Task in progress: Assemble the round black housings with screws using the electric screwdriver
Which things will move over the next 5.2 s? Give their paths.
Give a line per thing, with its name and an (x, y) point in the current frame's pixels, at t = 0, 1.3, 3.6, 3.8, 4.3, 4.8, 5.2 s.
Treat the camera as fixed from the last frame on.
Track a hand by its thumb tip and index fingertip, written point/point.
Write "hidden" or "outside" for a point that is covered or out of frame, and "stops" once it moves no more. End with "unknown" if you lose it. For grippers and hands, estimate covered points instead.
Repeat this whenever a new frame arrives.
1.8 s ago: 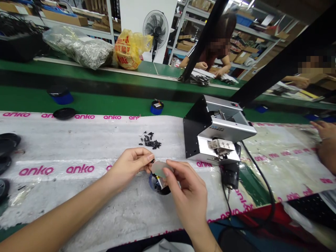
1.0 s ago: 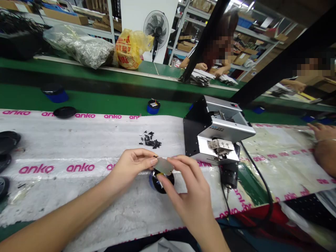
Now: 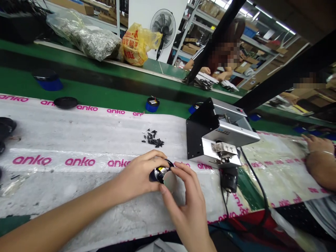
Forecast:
round blue and black housing: (160, 174) (159, 170) (159, 175) (157, 175) (154, 170) (155, 163) (155, 172)
round black cover: (66, 102) (66, 102) (66, 102) (66, 102) (66, 102) (66, 102) (81, 107)
thin silver-grey disc: (170, 181) (168, 171) (163, 174) (162, 173) stops
left hand: (162, 181)/(171, 169) (167, 167)/(167, 159) (164, 174)/(168, 162) (164, 179)/(168, 162) (159, 181)/(165, 167) (163, 182)/(166, 166) (159, 174)/(168, 160)
right hand: (167, 184)/(170, 171) (168, 178)/(165, 167) unknown

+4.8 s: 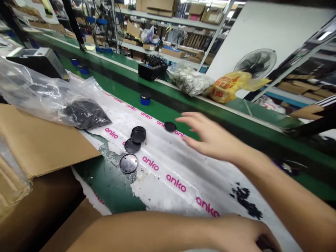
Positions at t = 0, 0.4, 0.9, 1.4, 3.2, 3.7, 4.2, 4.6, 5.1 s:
round blue and black housing: (266, 244) outside outside outside outside outside outside outside outside
round black cover: (170, 127) (193, 139) outside outside (240, 249) outside outside outside outside
left hand: outside outside outside outside outside/(261, 248) unknown
right hand: (174, 129)/(172, 120) (199, 148)/(190, 139) outside outside outside unknown

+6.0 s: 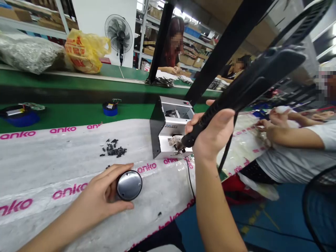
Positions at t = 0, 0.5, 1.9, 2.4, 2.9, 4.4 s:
round blue and black housing: (127, 186) (108, 191) (76, 193) (98, 191) (110, 190) (103, 193)
round black cover: (129, 185) (119, 188) (102, 192) (116, 188) (117, 188) (121, 190)
black electric screwdriver: (242, 94) hidden (124, 158) (126, 141) (174, 111) (153, 127)
left hand: (131, 200)/(134, 169) (133, 210)/(136, 172) (130, 192)/(127, 173) (136, 210)/(137, 173) (133, 196)/(135, 174) (138, 205)/(140, 179)

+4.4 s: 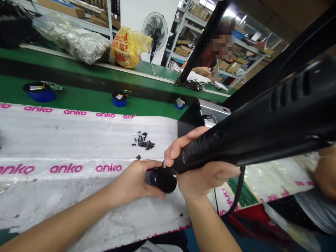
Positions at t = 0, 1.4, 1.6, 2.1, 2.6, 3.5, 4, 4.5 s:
round blue and black housing: (159, 178) (94, 85) stops
round blue and black housing: (120, 99) (147, 116) (164, 173) (153, 181) stops
round black cover: (166, 180) (91, 80) stops
black electric screwdriver: (252, 130) (224, 171) stops
thin silver-grey disc: hidden (163, 107) (187, 158) (162, 165) (151, 158) (152, 163) (150, 166) (159, 169)
left hand: (169, 198)/(171, 175) (153, 125)/(153, 110) (170, 182)/(173, 158) (139, 151)/(141, 152) (144, 151)/(144, 149) (144, 160)/(142, 155) (144, 162)/(143, 156) (149, 170)/(150, 151)

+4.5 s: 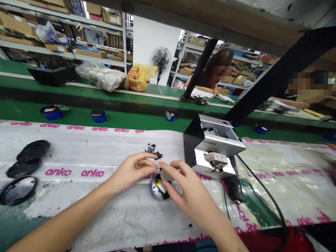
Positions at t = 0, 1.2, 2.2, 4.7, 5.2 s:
round black cover: (18, 190) (18, 190) (18, 190) (134, 203) (193, 187)
thin silver-grey disc: (166, 175) (169, 189) (165, 184) hidden (164, 186)
left hand: (157, 174)/(158, 159) (166, 179)/(169, 174) (163, 194)/(172, 174) (164, 184)/(167, 178) (168, 186)/(167, 177)
right hand: (167, 181)/(158, 164) (168, 195)/(168, 182) (166, 190)/(160, 182) (156, 211)/(140, 192) (187, 179)/(194, 181)

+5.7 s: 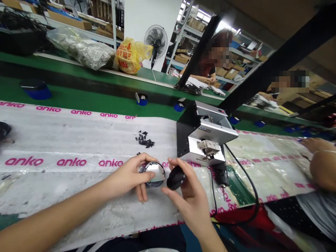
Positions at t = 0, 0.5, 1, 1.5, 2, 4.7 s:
round blue and black housing: (152, 174) (152, 173) (150, 174) (147, 174) (151, 173) (174, 174)
round black cover: (175, 178) (171, 178) (154, 173) (153, 174) (153, 174) (180, 176)
black electric screwdriver: (220, 172) (220, 172) (220, 172) (220, 172) (220, 172) (281, 132)
left hand: (157, 173)/(157, 164) (157, 174)/(155, 165) (150, 170)/(156, 165) (143, 175)/(155, 163) (162, 168)/(156, 163) (183, 193)/(186, 166)
right hand: (164, 187)/(175, 161) (161, 190)/(171, 165) (151, 192)/(145, 157) (154, 190)/(145, 162) (233, 160)/(228, 151) (288, 132)/(252, 116)

